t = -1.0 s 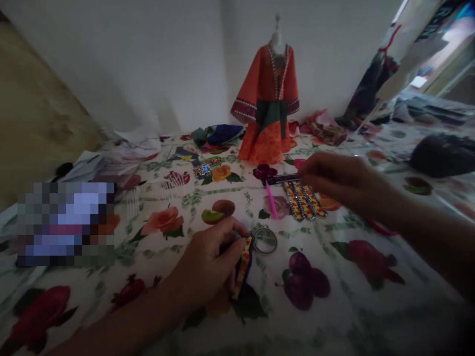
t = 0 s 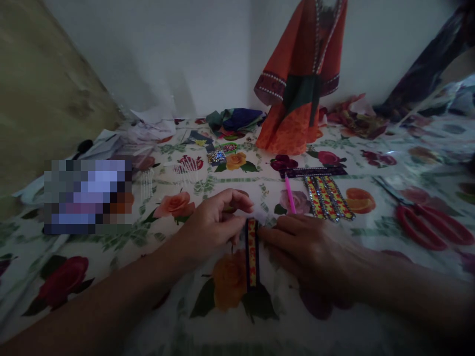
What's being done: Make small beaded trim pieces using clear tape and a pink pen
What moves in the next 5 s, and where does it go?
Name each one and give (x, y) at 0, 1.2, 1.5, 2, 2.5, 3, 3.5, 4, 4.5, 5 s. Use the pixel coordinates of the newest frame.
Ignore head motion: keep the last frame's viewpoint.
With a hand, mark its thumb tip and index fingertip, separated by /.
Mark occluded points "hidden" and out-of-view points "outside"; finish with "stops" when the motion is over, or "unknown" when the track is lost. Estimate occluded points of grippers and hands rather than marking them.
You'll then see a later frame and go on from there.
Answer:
dark trim strip with yellow and red pattern: (252, 254) (256, 240) (253, 220) (252, 221) (251, 220) (249, 212) (253, 214) stops
pink pen: (290, 196) (290, 196) (287, 189) (282, 208) (285, 192) (274, 192) (275, 194) (278, 184) (281, 177) (287, 171)
left hand: (247, 217)/(251, 210) (252, 249)/(264, 236) (255, 250)/(267, 241) (258, 256)/(266, 254) (267, 261)/(275, 255) (251, 239)/(265, 224) (254, 241)/(269, 226) (256, 242)/(269, 230) (251, 238)/(267, 233) (256, 239)/(267, 229)
right hand: (272, 248)/(263, 245) (289, 250)/(291, 254) (298, 202)/(283, 197) (295, 206)/(287, 206) (276, 199)/(279, 198) (264, 200)/(249, 191) (259, 205)/(258, 207) (262, 194)/(262, 202) (262, 190)/(265, 199) (271, 180)/(274, 188)

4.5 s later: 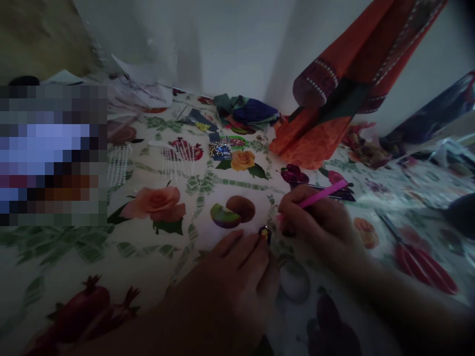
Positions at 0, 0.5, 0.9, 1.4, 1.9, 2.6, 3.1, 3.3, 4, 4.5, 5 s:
pink pen: (313, 199) (315, 191) (311, 193) (315, 190) (312, 193) (314, 192) (314, 215) (313, 214) (306, 215) stops
right hand: (284, 209)/(284, 220) (291, 197)/(293, 207) (289, 199)/(289, 207) (291, 196)/(293, 205) (288, 199)/(288, 207) (288, 199)/(287, 205) (281, 224)/(279, 227) (281, 222)/(278, 225) (277, 223)/(277, 229) (276, 223)/(274, 228) (276, 225)/(273, 227)

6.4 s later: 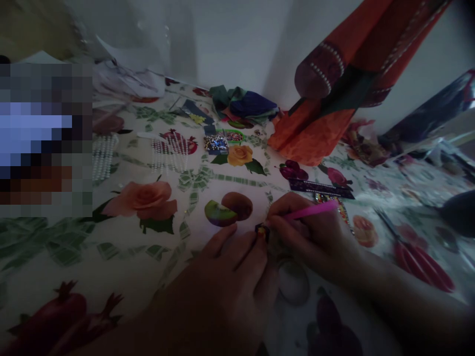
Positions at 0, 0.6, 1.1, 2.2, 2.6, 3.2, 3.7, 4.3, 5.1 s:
pink pen: (304, 213) (309, 213) (305, 219) (348, 190) (321, 184) (312, 187) (317, 186) stops
right hand: (274, 224)/(270, 226) (275, 225)/(273, 225) (275, 226)/(273, 228) (309, 191)/(305, 205) (294, 191)/(297, 205) (288, 193)/(290, 205) stops

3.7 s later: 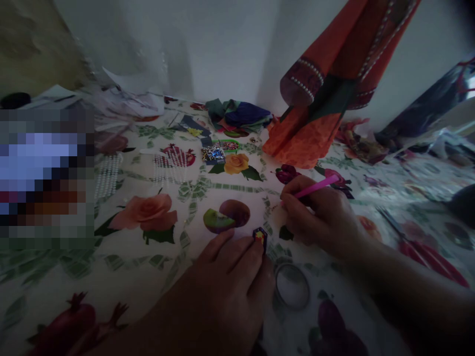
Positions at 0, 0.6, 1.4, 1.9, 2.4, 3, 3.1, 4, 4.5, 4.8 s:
pink pen: (310, 190) (309, 190) (310, 191) (306, 194) (306, 192) (313, 205) (310, 212) (297, 221) (303, 212) (307, 215)
right hand: (284, 197)/(288, 208) (283, 199)/(286, 208) (282, 198)/(285, 207) (282, 201)/(284, 210) (283, 200)/(285, 209) (280, 211)/(280, 220) (275, 221)/(274, 229) (267, 230)/(265, 235) (271, 223)/(270, 229) (272, 225)/(271, 229)

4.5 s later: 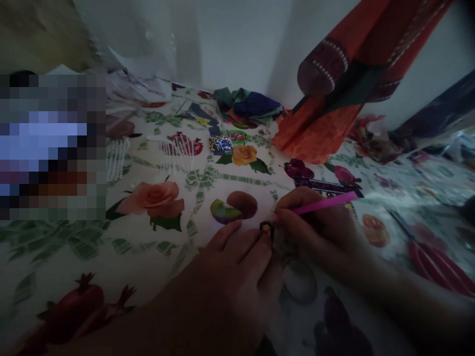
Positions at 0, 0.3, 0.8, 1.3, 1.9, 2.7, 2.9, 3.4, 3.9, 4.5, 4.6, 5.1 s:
pink pen: (316, 206) (320, 208) (336, 178) (319, 183) (325, 182) (313, 209) (312, 209) (308, 212) (319, 205) (313, 207) (312, 208) (309, 214)
right hand: (281, 216)/(279, 221) (282, 217)/(280, 221) (305, 182)/(305, 196) (293, 190)/(296, 201) (297, 189)/(298, 199) (279, 219)/(282, 229) (279, 220)/(281, 230) (275, 221)/(273, 225) (284, 214)/(282, 223) (281, 217)/(277, 222) (280, 217)/(278, 223) (277, 221)/(276, 225)

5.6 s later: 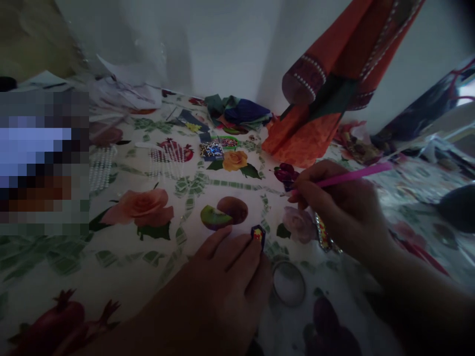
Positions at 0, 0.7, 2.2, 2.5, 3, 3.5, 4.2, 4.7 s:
pink pen: (338, 180) (307, 189) (301, 214) (332, 214) (305, 213) (298, 214) (334, 193) (308, 192)
right hand: (300, 184)/(298, 194) (283, 199)/(285, 208) (268, 224)/(264, 229) (283, 220)/(281, 227) (271, 222)/(270, 229) (267, 224)/(269, 232) (293, 196)/(294, 208) (282, 202)/(286, 212)

